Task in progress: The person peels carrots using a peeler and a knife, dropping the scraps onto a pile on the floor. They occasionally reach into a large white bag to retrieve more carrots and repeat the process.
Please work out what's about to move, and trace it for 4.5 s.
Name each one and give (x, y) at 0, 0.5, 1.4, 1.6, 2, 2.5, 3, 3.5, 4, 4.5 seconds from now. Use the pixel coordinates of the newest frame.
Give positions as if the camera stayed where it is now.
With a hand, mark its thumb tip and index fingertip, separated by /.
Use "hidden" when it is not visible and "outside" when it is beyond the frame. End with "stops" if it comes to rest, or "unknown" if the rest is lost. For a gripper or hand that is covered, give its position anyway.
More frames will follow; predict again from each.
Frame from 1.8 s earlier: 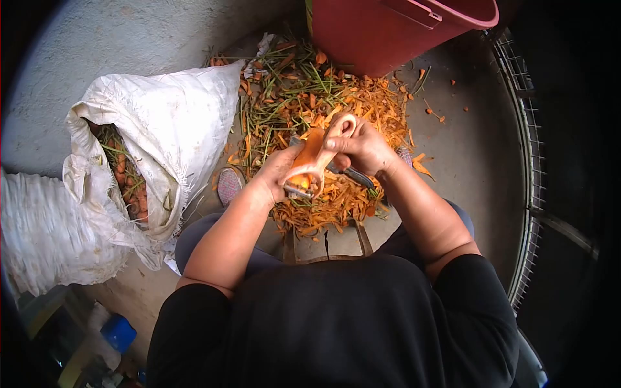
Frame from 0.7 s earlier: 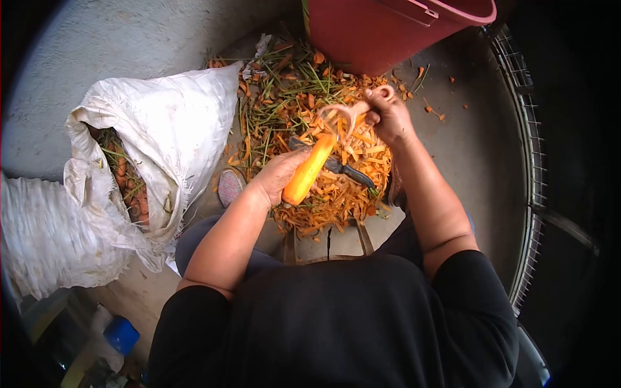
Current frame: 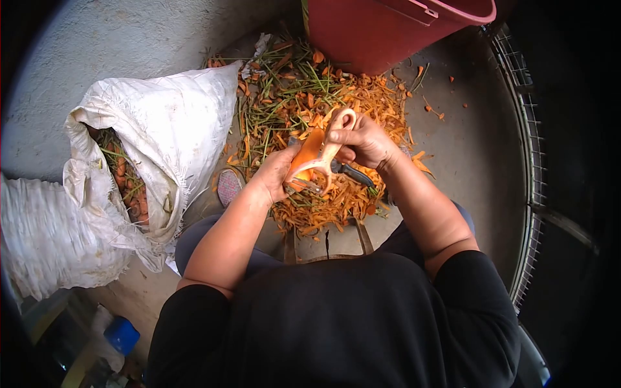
orange carrot: (307, 158) (307, 157) (276, 161) (283, 159) (304, 158) (313, 155) (314, 155) (296, 157) (293, 171) (301, 149)
pink Y-shaped peeler: (327, 154) (322, 156) (360, 96) stops
black-handled knife: (340, 167) (340, 167) (321, 164) (331, 172) (338, 133) (336, 127) (334, 131) (325, 134) (296, 146) (317, 127)
left hand: (303, 143)/(317, 148) (299, 142)/(313, 150) (281, 156)/(285, 151) (293, 165)/(293, 142) (312, 175)/(312, 148) (317, 169)/(318, 143) (319, 167)/(318, 143) (308, 157)/(298, 148) (288, 137)/(300, 139) (288, 135)/(295, 143)
right hand: (332, 131)/(337, 132) (325, 136)/(329, 134) (329, 180)/(336, 158) (308, 166)/(318, 170) (334, 155)/(339, 153) (325, 161)/(342, 146) (323, 156)/(339, 154) (320, 133)/(328, 156) (299, 196)/(327, 158) (307, 157)/(323, 145)

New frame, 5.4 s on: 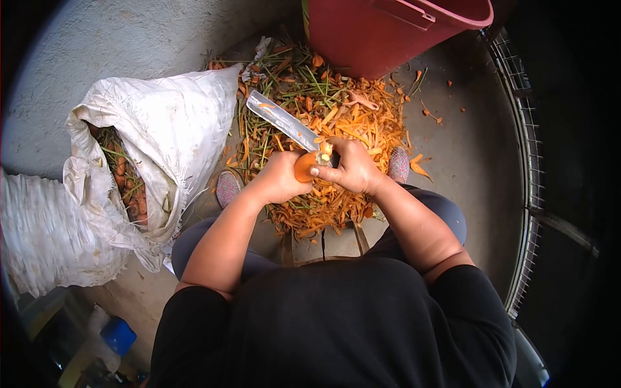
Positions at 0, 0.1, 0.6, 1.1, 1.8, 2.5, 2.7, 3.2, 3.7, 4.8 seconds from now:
orange carrot: (307, 167) (307, 163) (305, 152) (337, 31) hidden hidden hidden hidden hidden hidden
thick orange carrot: hidden hidden hidden hidden hidden hidden hidden (138, 210) (198, 174) (296, 146)
pink Y-shaped peeler: (359, 99) (359, 99) (359, 99) (359, 99) (359, 99) (355, 100) (349, 111) (365, 113) (334, 114) (385, 82)
black-handled knife: (304, 137) (306, 136) (311, 138) (333, 158) (327, 164) (338, 166) stops
left hand: (311, 184)/(309, 170) (313, 180)/(307, 167) (298, 164)/(290, 151) (314, 9)/(333, 15) (173, 196)/(170, 186) (142, 201)/(132, 191) (142, 198)/(132, 190) (140, 220)/(135, 221) (162, 141)/(179, 137) (281, 138)/(302, 139)
right hand: (311, 174)/(328, 154) (309, 169)/(328, 154) (313, 147)/(320, 170) (337, 147)/(342, 175) (329, 183)/(340, 166) (361, 104)/(363, 99) (354, 115)/(356, 114) (357, 126)/(368, 118) (341, 137)/(340, 112) (395, 68)/(403, 75)

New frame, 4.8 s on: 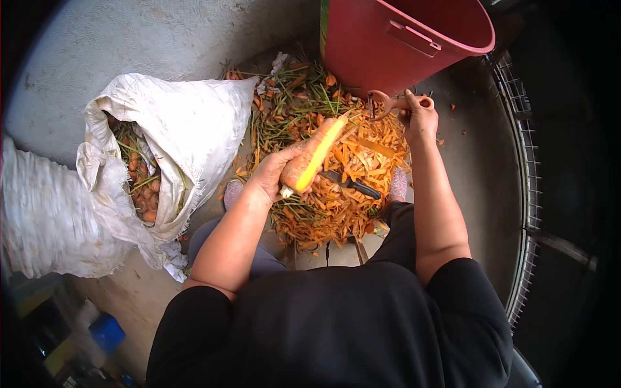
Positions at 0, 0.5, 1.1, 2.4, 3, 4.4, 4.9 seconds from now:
thick orange carrot: (312, 155) (315, 157) (317, 162) (309, 169) (311, 165) (314, 179) (309, 180)
pink Y-shaped peeler: (393, 104) (393, 106) (391, 105) (348, 130) (335, 150) (345, 136) (329, 160)
left hand: (301, 147)/(318, 150) (302, 147)/(320, 150) (307, 150)/(322, 152) (305, 144)/(319, 151) (305, 147)/(315, 154) (314, 154)/(329, 165) (309, 151)/(324, 159)
right hand: (403, 91)/(410, 98) (401, 90)/(408, 98) (405, 91)/(411, 98) (353, 102)/(364, 106) (336, 120)/(347, 122) (352, 106)/(360, 113) (325, 131)/(337, 134)

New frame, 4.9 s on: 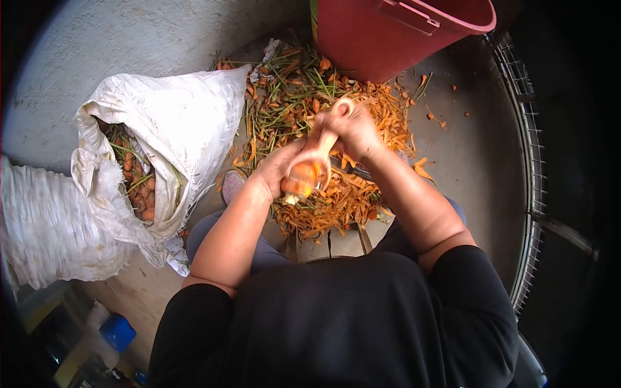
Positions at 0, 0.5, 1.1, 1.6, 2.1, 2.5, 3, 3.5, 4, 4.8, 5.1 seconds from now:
thick orange carrot: (304, 170) (304, 171) (306, 168) (303, 171) (280, 154) (275, 158) (309, 153) (316, 148) (317, 149) (292, 158) (295, 159)
pink Y-shaped peeler: (323, 147) (319, 150) (327, 138) (322, 143) (347, 133) stops
black-handled knife: (350, 170) (350, 170) (350, 170) (350, 170) (334, 163) (327, 171) (347, 128) (327, 126) (319, 128) (301, 136) (302, 136)
left hand: (301, 139)/(318, 147) (307, 141)/(323, 149) (308, 144)/(323, 151) (300, 140)/(314, 147) (284, 139)/(291, 145) (288, 152)/(286, 141) (313, 169)/(308, 148) (313, 160)/(310, 140) (312, 165)/(306, 147) (287, 125)/(300, 126) (288, 124)/(302, 129)
right hand: (317, 118)/(330, 120) (321, 114)/(335, 117) (321, 113)/(334, 111) (315, 116)/(328, 117) (352, 169)/(356, 169) (340, 180)/(342, 170) (351, 144)/(351, 141) (318, 159)/(337, 146) (318, 150)/(340, 149) (303, 186)/(330, 144) (300, 183)/(331, 144)

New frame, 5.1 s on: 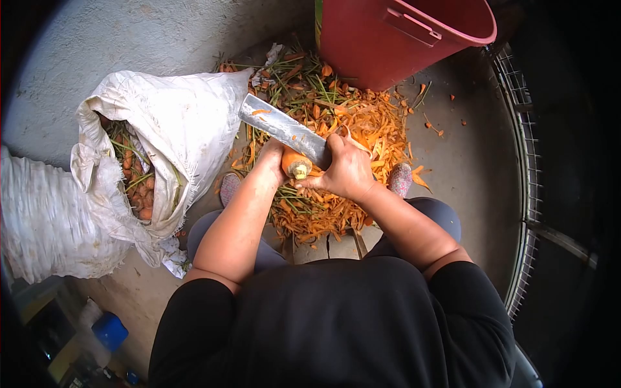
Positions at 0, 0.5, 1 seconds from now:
thick orange carrot: (296, 164) (296, 165) (310, 146)
black-handled knife: (305, 142) (303, 144) (323, 128)
left hand: (290, 129)/(304, 134) (283, 128)/(303, 136) (318, 162)/(309, 141)
right hand: (301, 187)/(332, 150) (304, 181)/(328, 154) (315, 158)/(333, 151)

